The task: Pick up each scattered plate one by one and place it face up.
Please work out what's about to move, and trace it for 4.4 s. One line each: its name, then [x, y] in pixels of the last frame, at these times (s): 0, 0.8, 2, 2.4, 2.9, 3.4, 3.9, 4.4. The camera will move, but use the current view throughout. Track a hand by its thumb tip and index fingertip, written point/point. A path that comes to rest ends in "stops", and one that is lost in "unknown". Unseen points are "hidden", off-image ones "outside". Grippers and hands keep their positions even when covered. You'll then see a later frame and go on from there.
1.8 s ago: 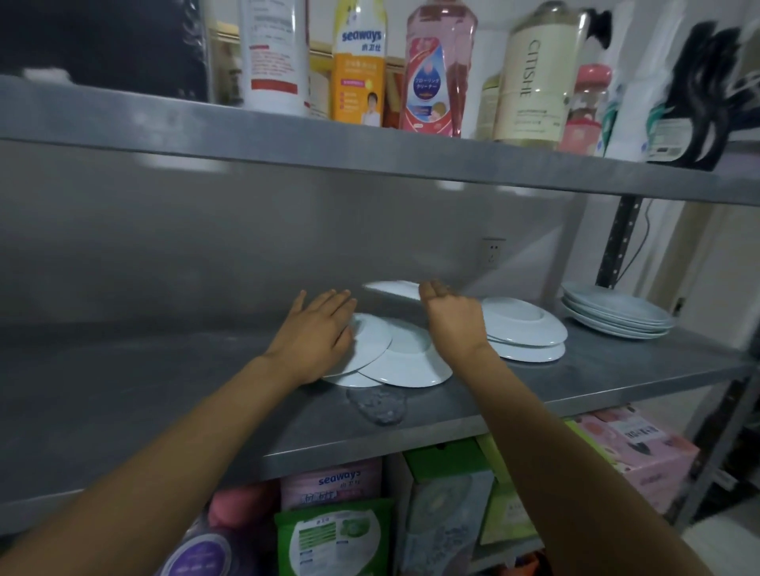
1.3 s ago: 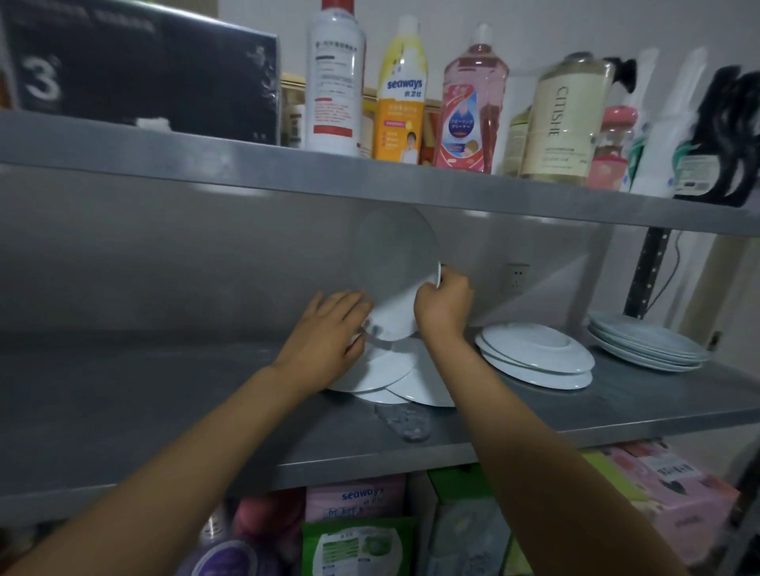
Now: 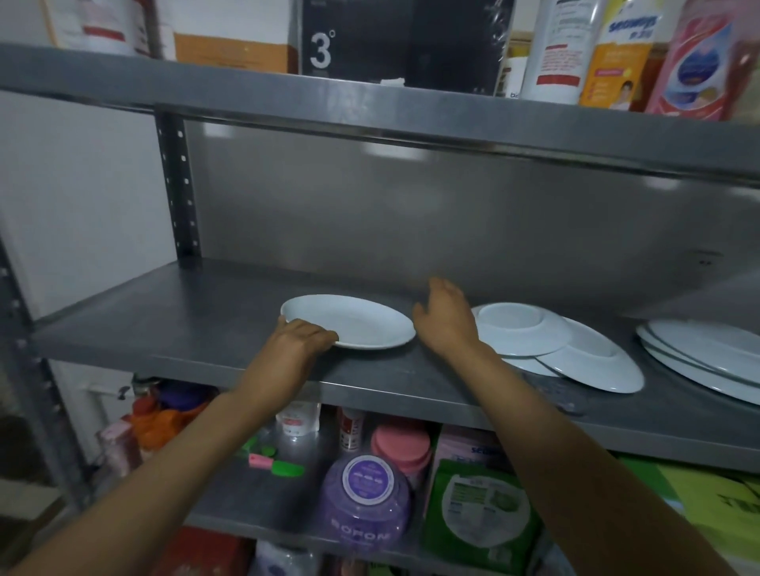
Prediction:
large white plate: [348, 321] [306, 305] [316, 299] stops
small white plate: [519, 329] [519, 329] [507, 325] [484, 296] [454, 275] [441, 291] [444, 320] [437, 324]
large white plate: [594, 356] [594, 356] [594, 356] [594, 356] [594, 356] [594, 356] [594, 356] [577, 346]
left hand: [310, 358]/[329, 346] [268, 339]/[279, 339] [422, 349]/[429, 303] [421, 350]/[420, 301] [440, 334]/[442, 305] [433, 318]/[427, 321] [430, 346]/[427, 344] [423, 356]/[414, 362]
right hand: [425, 305]/[430, 299] [412, 319]/[418, 294] [502, 345]/[497, 313] [513, 342]/[506, 304] [484, 297]/[476, 293] [475, 296]/[470, 314] [545, 311]/[537, 320] [559, 348]/[563, 332]

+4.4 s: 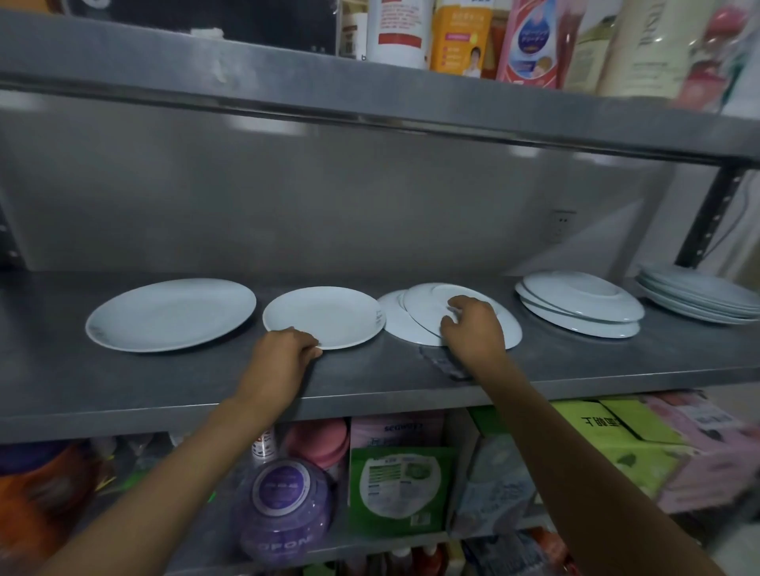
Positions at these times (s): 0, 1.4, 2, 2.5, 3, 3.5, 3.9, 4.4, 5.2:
small white plate: [324, 316] [301, 317] stops
large white plate: [463, 314] [439, 244] [274, 255] [94, 279] [57, 321] [71, 318] [135, 314] stops
small white plate: [404, 319] [404, 319] [404, 319] [404, 319] [404, 319] [404, 319] [404, 319] [444, 317] [479, 355]
left hand: [317, 350]/[308, 358] [384, 320]/[379, 282] [281, 323]/[272, 287] [130, 322]/[121, 321] [112, 357]/[104, 355] [139, 346]/[127, 327] [268, 333]/[266, 311] [370, 351]/[371, 323] [436, 357]/[446, 337]
right hand: [449, 318]/[452, 301] [479, 277]/[475, 260] [326, 284]/[323, 267] [199, 279]/[205, 287] [223, 276]/[243, 261] [241, 288]/[255, 267] [333, 294]/[340, 267] [428, 334]/[443, 318] [490, 393]/[471, 345]

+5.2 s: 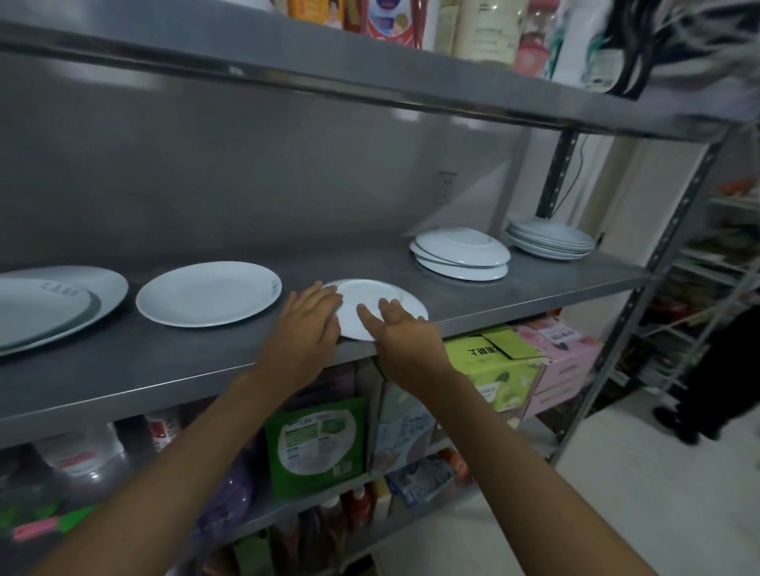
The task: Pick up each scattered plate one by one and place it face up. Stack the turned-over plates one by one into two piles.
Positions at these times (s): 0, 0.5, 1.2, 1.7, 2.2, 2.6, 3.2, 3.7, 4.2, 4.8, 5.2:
small white plate: [374, 308] [364, 253] [255, 254] [240, 281] stops
large white plate: [463, 246] [463, 246] [463, 246] [463, 246] [463, 246] [463, 246] [463, 246] [463, 246] [462, 247] [465, 216] [387, 195]
left hand: [332, 314]/[341, 295] [322, 301]/[330, 264] [238, 300]/[240, 292] [232, 311]/[229, 320] [232, 319]/[233, 323] [292, 285]/[297, 269] [437, 255]/[433, 238] [448, 255]/[435, 239] [446, 262]/[435, 243] [443, 246]/[437, 230] [414, 240]/[408, 218]
right hand: [386, 340]/[366, 299] [409, 268]/[400, 232] [295, 256]/[296, 251] [317, 271]/[328, 264] [316, 281]/[329, 272] [341, 283]/[351, 268] [490, 276]/[495, 255] [490, 273]/[485, 233] [489, 268]/[481, 237] [510, 240]/[500, 219] [452, 216]/[442, 192]

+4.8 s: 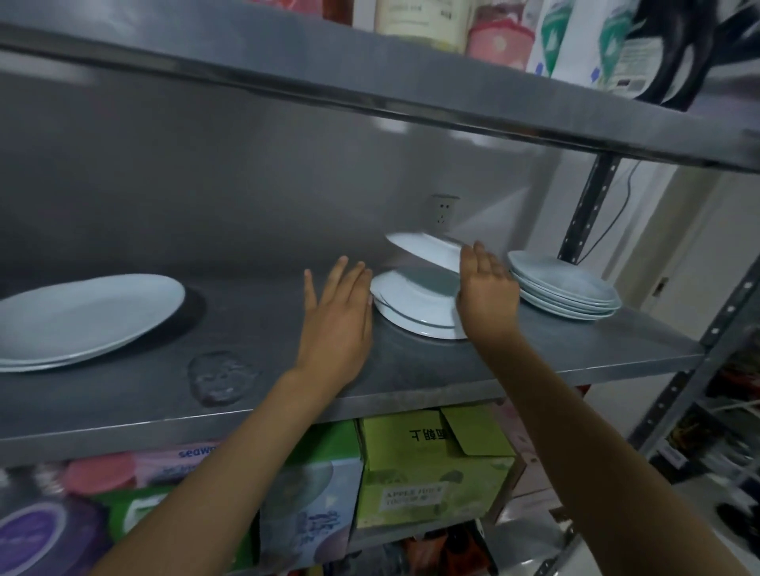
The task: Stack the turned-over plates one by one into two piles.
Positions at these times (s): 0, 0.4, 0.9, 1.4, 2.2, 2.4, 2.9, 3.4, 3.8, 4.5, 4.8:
large white plate: [437, 252] [329, 218] [207, 216] outside outside stops
small white plate: [422, 292] [422, 292] [422, 292] [422, 292] [422, 292] [422, 292] [422, 292] [422, 292] [440, 294] [420, 227] [330, 214]
left hand: [362, 295]/[365, 270] [313, 284]/[314, 253] [183, 296]/[178, 264] outside outside outside [47, 287]/[38, 251] [306, 300]/[309, 269] [382, 308]/[377, 279] [403, 293]/[400, 262] [335, 298]/[346, 260]
right hand: [478, 292]/[471, 262] [377, 255]/[369, 221] [232, 260]/[226, 229] outside outside outside [110, 262]/[118, 235] [376, 305]/[384, 281] [441, 331]/[439, 302] [481, 248]/[465, 225] [389, 245]/[370, 231]

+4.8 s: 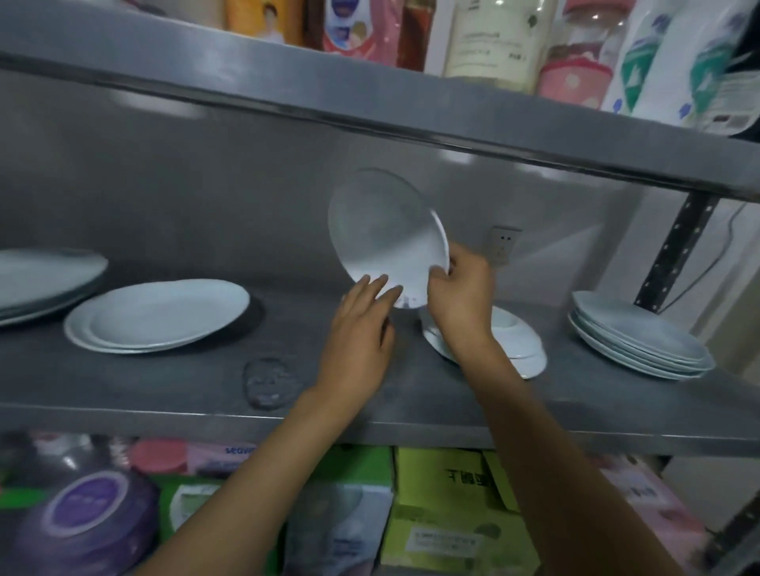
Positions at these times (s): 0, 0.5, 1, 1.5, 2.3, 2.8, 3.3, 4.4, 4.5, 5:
small white plate: [387, 239] [233, 248] [187, 297] [179, 305] [164, 308] stops
large white plate: [505, 333] [505, 333] [505, 333] [505, 333] [505, 333] [505, 333] [449, 323] [375, 249] [346, 248] [136, 229]
left hand: [381, 321]/[396, 285] [180, 304]/[192, 296] [103, 329]/[108, 337] [101, 348]/[108, 347] [288, 350]/[303, 309] [392, 339]/[403, 302] [388, 335]/[393, 301] [356, 322]/[357, 286] [334, 322]/[335, 287] [164, 304]/[156, 287]
right hand: [441, 275]/[423, 259] [224, 275]/[234, 259] [214, 281]/[224, 320] [230, 302]/[236, 311] [378, 345]/[384, 324] [443, 347]/[474, 316] [469, 349]/[464, 314] [434, 284]/[432, 273] [403, 286]/[391, 277] [210, 273]/[208, 255]

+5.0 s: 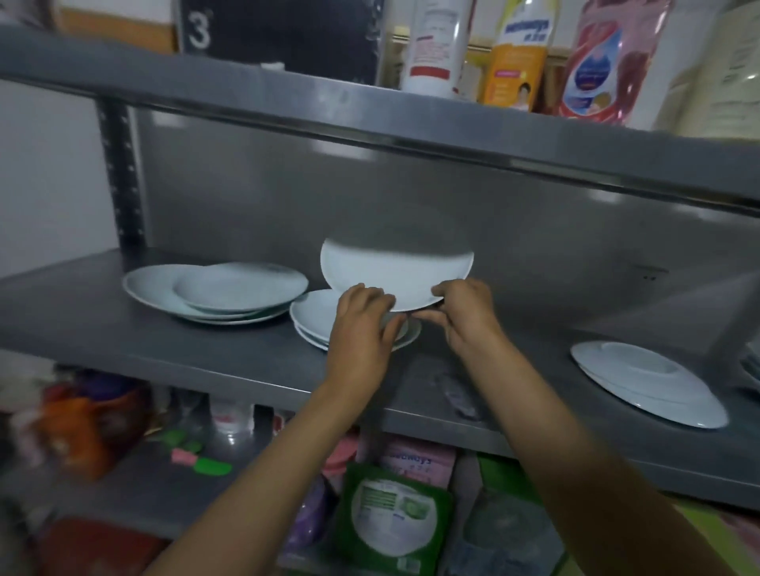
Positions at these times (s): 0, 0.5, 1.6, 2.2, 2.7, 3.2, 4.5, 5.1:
large white plate: [398, 257] [220, 252] [201, 281] stops
small white plate: [647, 378] [647, 378] [647, 378] [647, 378] [659, 367] [653, 349] [451, 298] [376, 320]
left hand: [398, 318]/[391, 303] [231, 280]/[209, 300] [265, 290]/[262, 281] [496, 347]/[502, 332] [563, 362]/[569, 332] [564, 358]/[571, 328] [437, 324]/[431, 331] [365, 351]/[368, 355]
right hand: [434, 295]/[429, 279] [304, 249]/[309, 276] [357, 288]/[346, 291] [574, 362]/[573, 349] [604, 377]/[633, 358] [635, 378]/[643, 359] [481, 298]/[473, 298] [475, 313]/[480, 342]

